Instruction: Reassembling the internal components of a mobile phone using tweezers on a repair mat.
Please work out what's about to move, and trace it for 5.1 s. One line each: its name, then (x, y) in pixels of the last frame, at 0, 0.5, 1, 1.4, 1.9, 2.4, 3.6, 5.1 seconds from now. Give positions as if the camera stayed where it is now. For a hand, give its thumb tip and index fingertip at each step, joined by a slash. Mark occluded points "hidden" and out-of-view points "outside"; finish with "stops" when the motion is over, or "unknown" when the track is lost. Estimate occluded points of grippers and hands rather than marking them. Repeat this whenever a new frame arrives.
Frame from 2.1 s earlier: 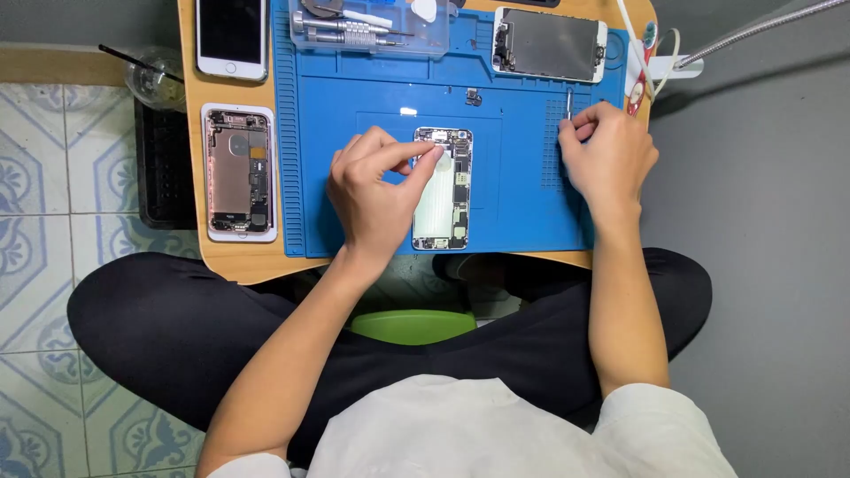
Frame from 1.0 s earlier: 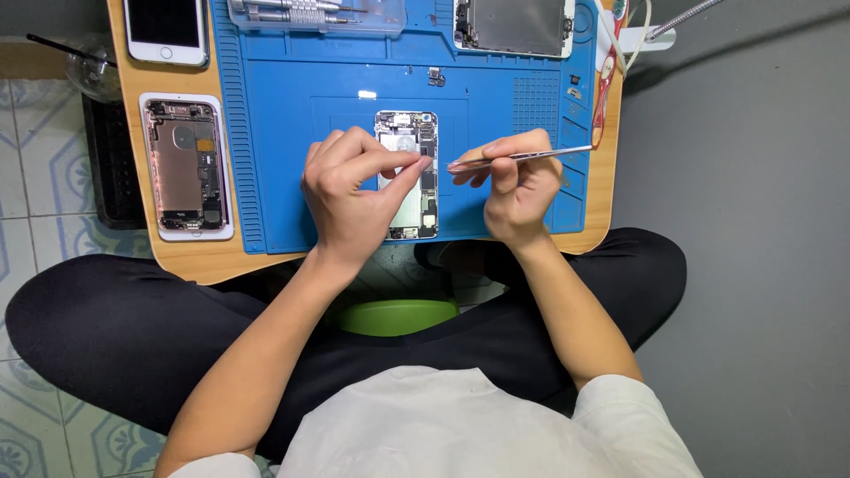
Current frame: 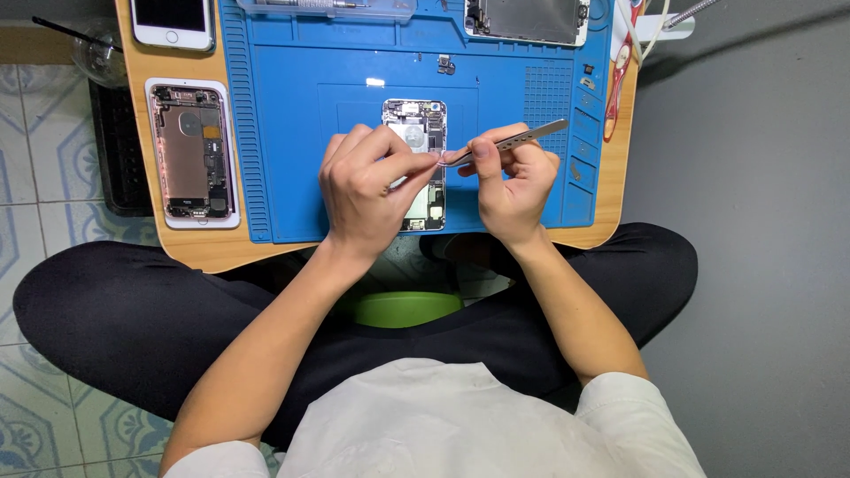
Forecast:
curved metal tweezers: (507, 142) (503, 143) (500, 146) (490, 151) (412, 66) (402, 74) (402, 73) (548, 86)
left hand: (437, 152)/(434, 166) (436, 151)/(431, 167) (431, 151)/(427, 154) (426, 152)/(416, 145) (414, 193)/(389, 122) (413, 193)/(388, 121) (415, 194)/(388, 120) (423, 193)/(393, 118)
right hand: (476, 136)/(466, 149) (475, 137)/(465, 151) (473, 136)/(462, 151) (473, 138)/(465, 146) (407, 58)/(402, 67) (400, 66)/(397, 69) (400, 67)/(399, 71) (548, 88)/(547, 80)

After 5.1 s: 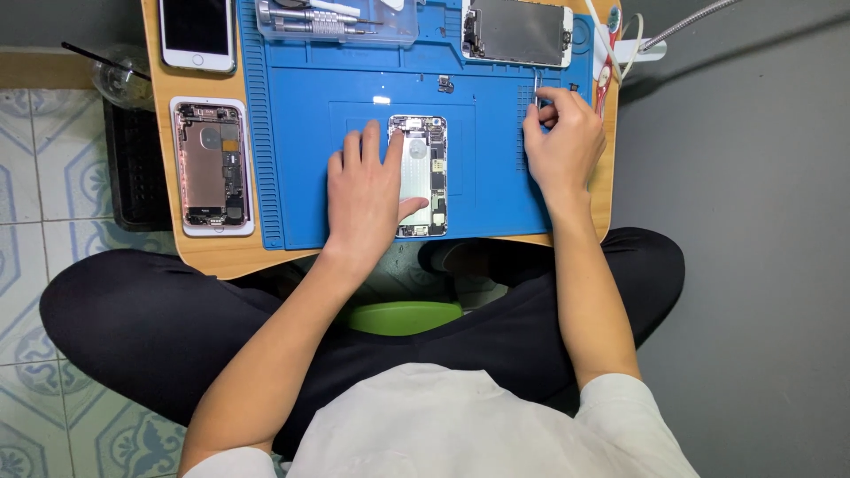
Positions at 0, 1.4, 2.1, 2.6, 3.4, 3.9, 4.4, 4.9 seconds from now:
curved metal tweezers: (537, 101) (526, 116) stops
small blue screwdriver: hidden hidden (476, 102) (430, 105) (418, 109) (413, 115) hidden hidden
right hand: (536, 105)/(535, 97) outside (465, 108)/(470, 91) (424, 112)/(441, 91) (412, 117)/(423, 98) (412, 113)/(416, 108) (414, 116)/(412, 109) (412, 119)/(405, 104)

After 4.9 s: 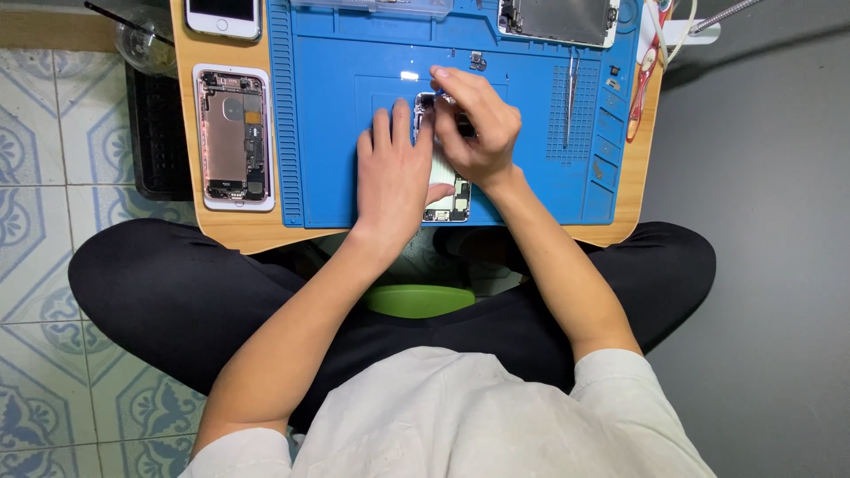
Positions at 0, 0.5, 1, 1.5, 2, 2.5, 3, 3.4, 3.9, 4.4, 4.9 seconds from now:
small blue screwdriver: hidden hidden hidden hidden (453, 87) (493, 86) (512, 100) (512, 100) (474, 35) outside outside
left hand: (449, 189)/(423, 116) (449, 190)/(422, 118) (448, 191)/(422, 118) (449, 190)/(423, 117) (451, 190)/(424, 113) (443, 156)/(421, 111) (471, 137)/(473, 127) (465, 129)/(469, 128) (486, 152)/(482, 155) (469, 140)/(465, 146) (466, 137)/(468, 141)
right hand: (441, 97)/(435, 80) (439, 93)/(437, 80) (446, 95)/(439, 79) (443, 91)/(441, 73) (451, 90)/(453, 67) (494, 87)/(516, 54) (522, 92)/(545, 61) (520, 96)/(544, 65) (479, 35)/(485, 33) outside outside

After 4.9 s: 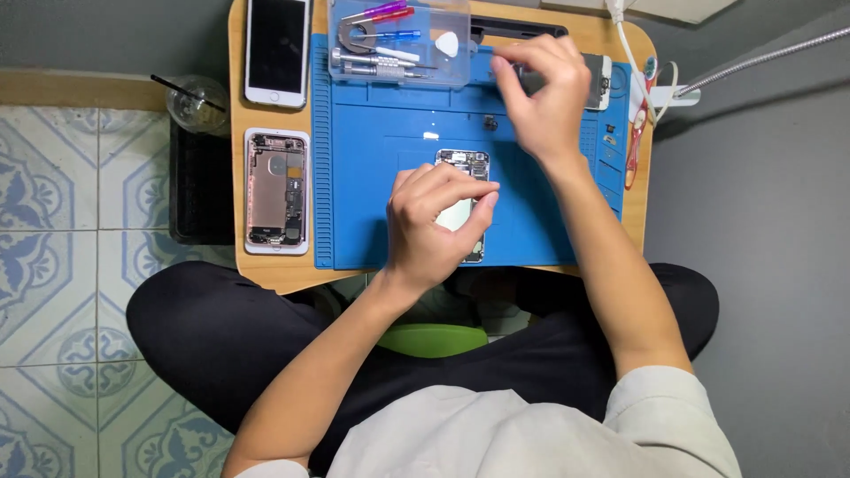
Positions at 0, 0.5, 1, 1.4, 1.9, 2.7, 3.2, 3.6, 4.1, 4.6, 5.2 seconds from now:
curved metal tweezers: (579, 162) (579, 162) (587, 144) (571, 192) (559, 200) (555, 202) (549, 196) (536, 154) (489, 133) (492, 132) (506, 140)
left hand: (493, 193)/(496, 197) (489, 191)/(494, 190) (483, 176)/(483, 172) (489, 182)/(490, 179) (488, 184)/(490, 182) (487, 184)/(488, 183) (486, 183)/(488, 181) (461, 194)/(456, 166) (452, 206)/(443, 169) stops
right hand: (498, 58)/(493, 62) (575, 138)/(593, 140) (586, 126)/(598, 105) (532, 188)/(533, 174) (516, 188)/(518, 192) (510, 191)/(513, 200) (509, 186)/(512, 191) (501, 145)/(498, 145) (468, 125)/(465, 126) (469, 124)/(466, 126) (482, 132)/(478, 133)

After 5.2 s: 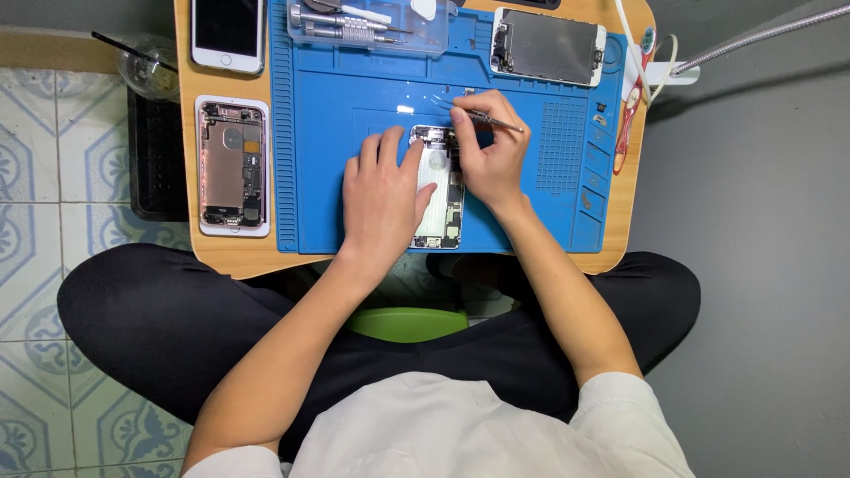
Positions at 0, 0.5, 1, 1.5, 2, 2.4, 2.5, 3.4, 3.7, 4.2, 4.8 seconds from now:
curved metal tweezers: (481, 117) (480, 160) (469, 169) (475, 159) (479, 159) (477, 168) (474, 168) (467, 172) (467, 173) (451, 183) (449, 188)
right hand: (457, 107)/(453, 107) (454, 145)/(453, 144) (444, 154)/(440, 154) (448, 146)/(444, 143) (452, 143)/(449, 139) (456, 150)/(454, 149) (451, 153)/(449, 152) (447, 156)/(444, 154) (446, 157)/(443, 155) (438, 157)/(434, 158) (438, 162)/(437, 157)

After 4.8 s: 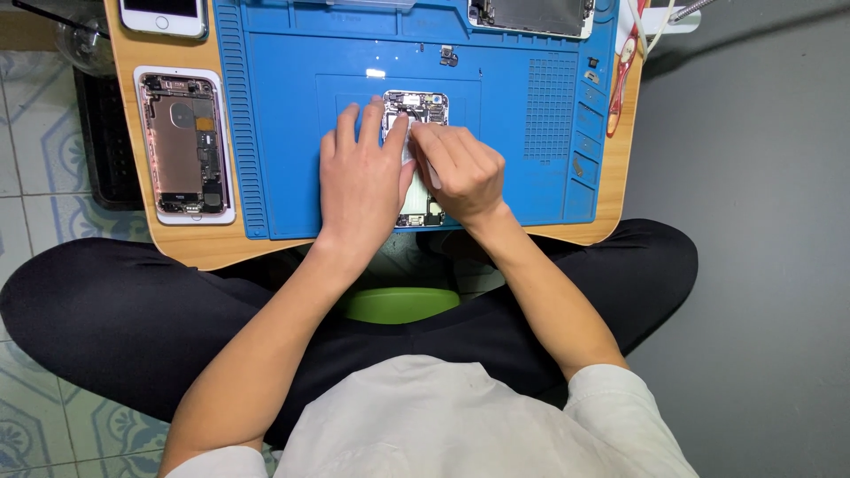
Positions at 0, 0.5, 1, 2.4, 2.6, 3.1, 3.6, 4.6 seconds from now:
curved metal tweezers: (428, 162) (435, 156) (436, 154) (446, 175) (447, 177) (492, 150) (450, 137) (411, 67)
small black phone component: (410, 113) (410, 112) (405, 113) (385, 104) (384, 103) (388, 111) (403, 130) hidden
left hand: (406, 165)/(402, 123) (408, 167)/(401, 123) (400, 160)/(391, 125) (384, 113)/(395, 126) (382, 111)/(393, 127) (387, 117)/(395, 131) (400, 139)/(404, 147) (376, 101)/(349, 68)
right hand: (414, 133)/(413, 128) (418, 126)/(415, 124) (418, 121)/(411, 123) (423, 132)/(415, 135) (422, 133)/(415, 135) (457, 117)/(439, 109) (415, 125)/(418, 143) (411, 40)/(392, 46)

